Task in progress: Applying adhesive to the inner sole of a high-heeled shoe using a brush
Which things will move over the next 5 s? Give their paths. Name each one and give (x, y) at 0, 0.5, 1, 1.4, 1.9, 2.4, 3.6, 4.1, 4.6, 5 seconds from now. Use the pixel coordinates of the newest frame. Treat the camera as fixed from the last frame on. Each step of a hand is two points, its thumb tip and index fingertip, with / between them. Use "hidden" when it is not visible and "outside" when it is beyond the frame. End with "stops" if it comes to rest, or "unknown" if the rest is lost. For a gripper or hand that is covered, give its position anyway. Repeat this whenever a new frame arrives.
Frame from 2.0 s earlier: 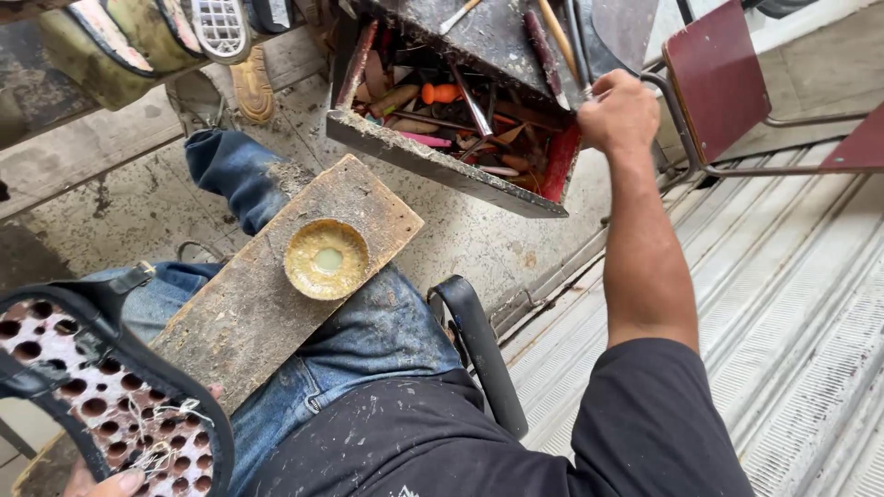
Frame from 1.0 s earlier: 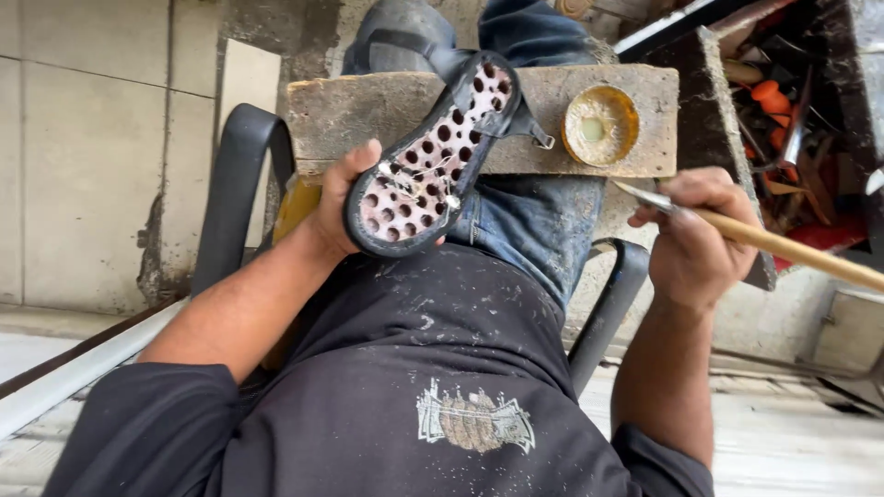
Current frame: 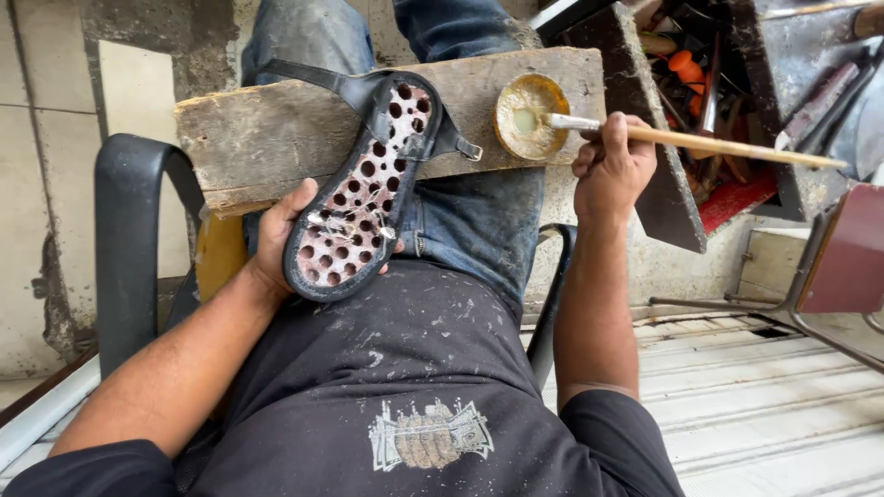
long wooden-handled brush: (691, 141) (564, 138) (548, 95) (563, 103) (555, 97) (557, 106) (563, 89) (575, 117) (549, 70) (533, 53)
left hand: (308, 180)/(381, 190) (314, 184)/(380, 193) (316, 185)/(368, 195) (317, 186)/(363, 196) (318, 186)/(362, 197) (317, 186)/(372, 195) (320, 188)/(368, 196) (317, 187)/(358, 200) (319, 188)/(357, 198) (317, 187)/(379, 191)
right hand: (618, 116)/(617, 124) (461, 142)/(481, 125) (429, 103)/(456, 91) (441, 89)/(463, 84) (432, 100)/(454, 91) (429, 99)/(450, 92) (436, 87)/(457, 82) (438, 86)/(458, 84) (424, 103)/(444, 97) (437, 92)/(456, 87)

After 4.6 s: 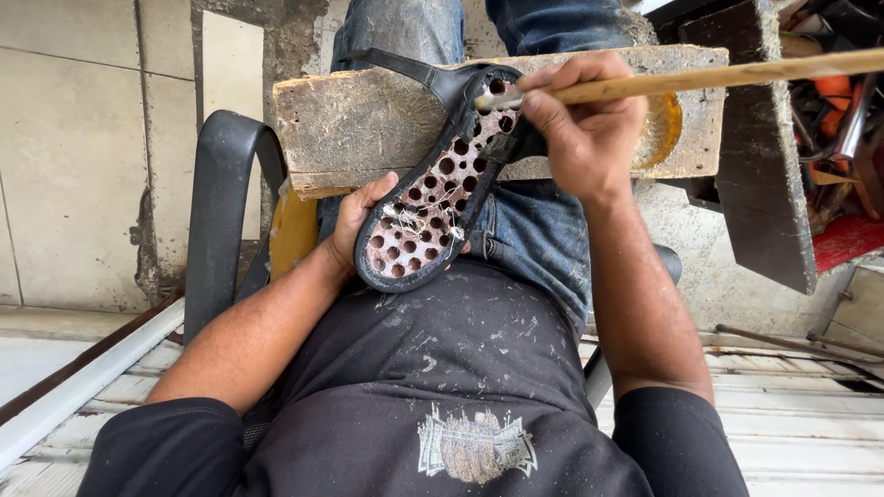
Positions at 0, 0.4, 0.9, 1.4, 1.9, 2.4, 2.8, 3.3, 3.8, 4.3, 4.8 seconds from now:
long wooden-handled brush: (684, 80) (666, 59) (867, 105) (842, 155) (649, 239) (642, 188) (663, 141) (610, 283) (610, 291) (642, 250) (638, 239)
left hand: (393, 177)/(428, 191) (393, 177)/(452, 187) (383, 180)/(456, 181) (384, 170)/(459, 184) (393, 165)/(445, 178) (398, 169)/(439, 181) stops
right hand: (519, 102)/(542, 97) (534, 91)/(557, 87) (732, 91)/(747, 98) (695, 109)/(712, 117) (511, 208)/(546, 206) (488, 167)/(515, 165) (523, 117)/(549, 114) (438, 217)/(462, 220) (431, 216)/(453, 219) (485, 174)/(501, 186) (478, 172)/(497, 183)

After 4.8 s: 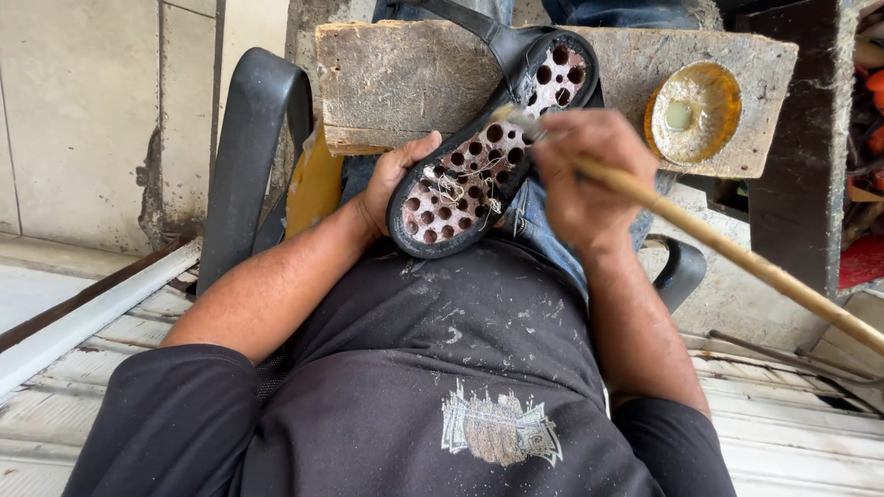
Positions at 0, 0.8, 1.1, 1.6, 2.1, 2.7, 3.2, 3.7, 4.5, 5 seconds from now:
black sandal with perforated sole: (497, 141) (499, 139) (496, 140) (494, 139) (495, 138) (503, 127) (506, 135) (509, 131) (505, 133) (514, 130)
long wooden-handled brush: (698, 231) (676, 253) (717, 192) (772, 126) (801, 60) outside (806, 194) (630, 248) (701, 226) (607, 248)
left hand: (439, 136)/(476, 153) (443, 131)/(480, 157) (440, 132)/(481, 157) (438, 134)/(476, 155) (441, 135)/(497, 153) (434, 131)/(514, 142) (438, 129)/(493, 146) (444, 126)/(482, 147) stops
right hand: (533, 142)/(552, 156) (506, 157)/(525, 170) (563, 107)/(575, 124) (596, 65)/(612, 78) (628, 42)/(645, 54) (720, 106)/(744, 110) (762, 157)/(779, 174) (466, 215)/(488, 208) (555, 133)/(574, 146) (456, 237)/(475, 235)

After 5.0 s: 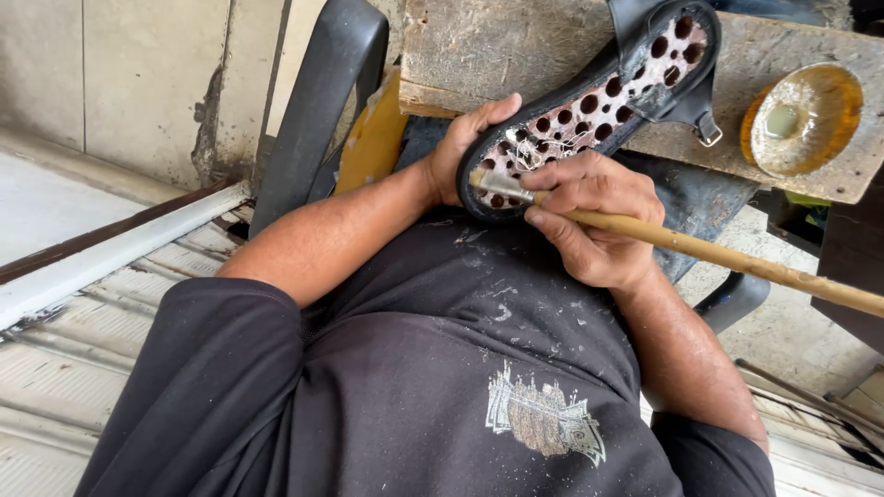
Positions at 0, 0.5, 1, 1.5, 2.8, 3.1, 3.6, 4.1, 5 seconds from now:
black sandal with perforated sole: (590, 113) (588, 113) (588, 110) (587, 113) (590, 114) (587, 114) (590, 117) (587, 110) (596, 46)
long wooden-handled brush: (691, 244) (692, 251) (765, 240) (784, 226) (683, 219) (746, 278) (851, 163) (882, 269) outside
left hand: (517, 94)/(551, 120) (524, 102)/(552, 125) (521, 95)/(564, 126) (519, 96)/(560, 126) (519, 103)/(522, 133) (519, 101)/(556, 128) (522, 102)/(555, 134) (520, 92)/(580, 124) (516, 134)/outside
right hand: (525, 212)/(545, 212) (532, 187)/(551, 191) (609, 137)/(631, 150) (635, 126)/(658, 141) (534, 190)/(550, 195) (583, 154)/(598, 165) (683, 99)/(703, 112) (654, 167)/(664, 173) outside

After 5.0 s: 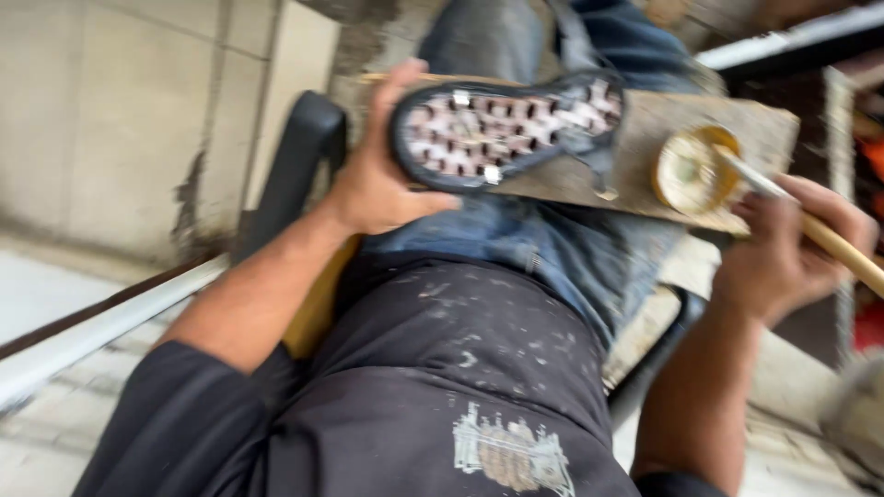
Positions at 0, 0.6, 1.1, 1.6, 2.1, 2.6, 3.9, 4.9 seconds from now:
black sandal with perforated sole: (508, 130) (548, 134) (547, 154) (541, 176) (527, 267) (524, 282) (519, 267) (526, 263)
long wooden-handled brush: (815, 232) (660, 241) (688, 232) (690, 265) (825, 324) (812, 335) (839, 268) (835, 346)
left hand: (457, 202)/(422, 78) (475, 229)/(450, 95) (479, 239)/(462, 103) (464, 255)/(475, 104) (428, 241)/(560, 93) (432, 224)/(590, 105) (446, 217)/(564, 99) (466, 188)/(591, 91)
right hand: (770, 196)/(793, 202) (518, 202)/(538, 201) (554, 176)/(577, 180) (560, 238)/(583, 234) (615, 209)/(652, 212) (596, 222)/(627, 233) (636, 169)/(676, 189) (607, 186)/(634, 203)

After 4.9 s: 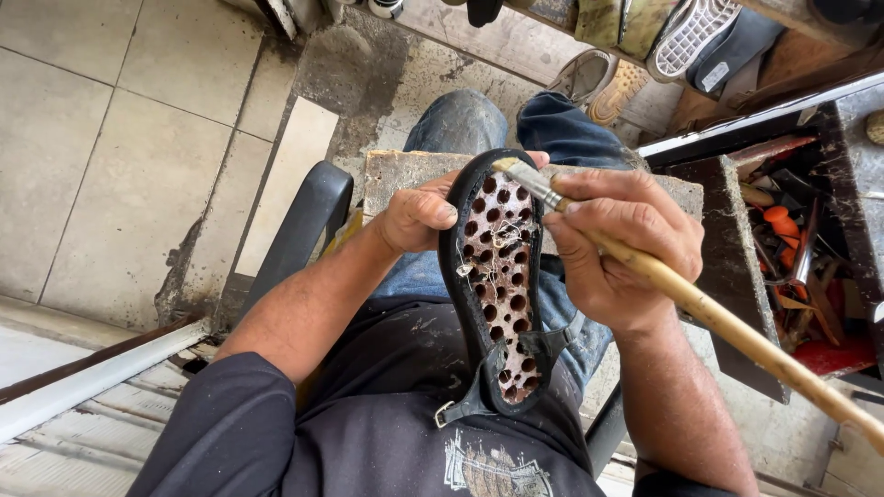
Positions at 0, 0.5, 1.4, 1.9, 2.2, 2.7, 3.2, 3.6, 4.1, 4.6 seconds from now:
black sandal with perforated sole: (500, 282) (496, 278) (485, 230) (485, 240) (487, 241) (513, 250) (511, 255) (507, 257) stops
long wooden-handled brush: (698, 304) (697, 229) (783, 236) (775, 259) (780, 287) (694, 287) (675, 283) (703, 317) (724, 324) (685, 274)
left hand: (454, 220)/(540, 160) (452, 223)/(535, 159) (460, 153)/(540, 135) (460, 153)/(485, 177) (468, 147)/(535, 170) (498, 150)/(549, 186) (504, 154)/(544, 189) (501, 156)/(549, 183) (501, 162)/(546, 188) (505, 162)/(545, 194)
right hand: (548, 210)/(567, 222) (573, 207)/(593, 217) (692, 224)/(689, 222) (665, 233)/(675, 229) (706, 240)/(710, 254) (601, 251)/(618, 251) (554, 213)/(569, 222) (575, 197)/(589, 209) (599, 196)/(618, 210) (571, 214)/(581, 225)

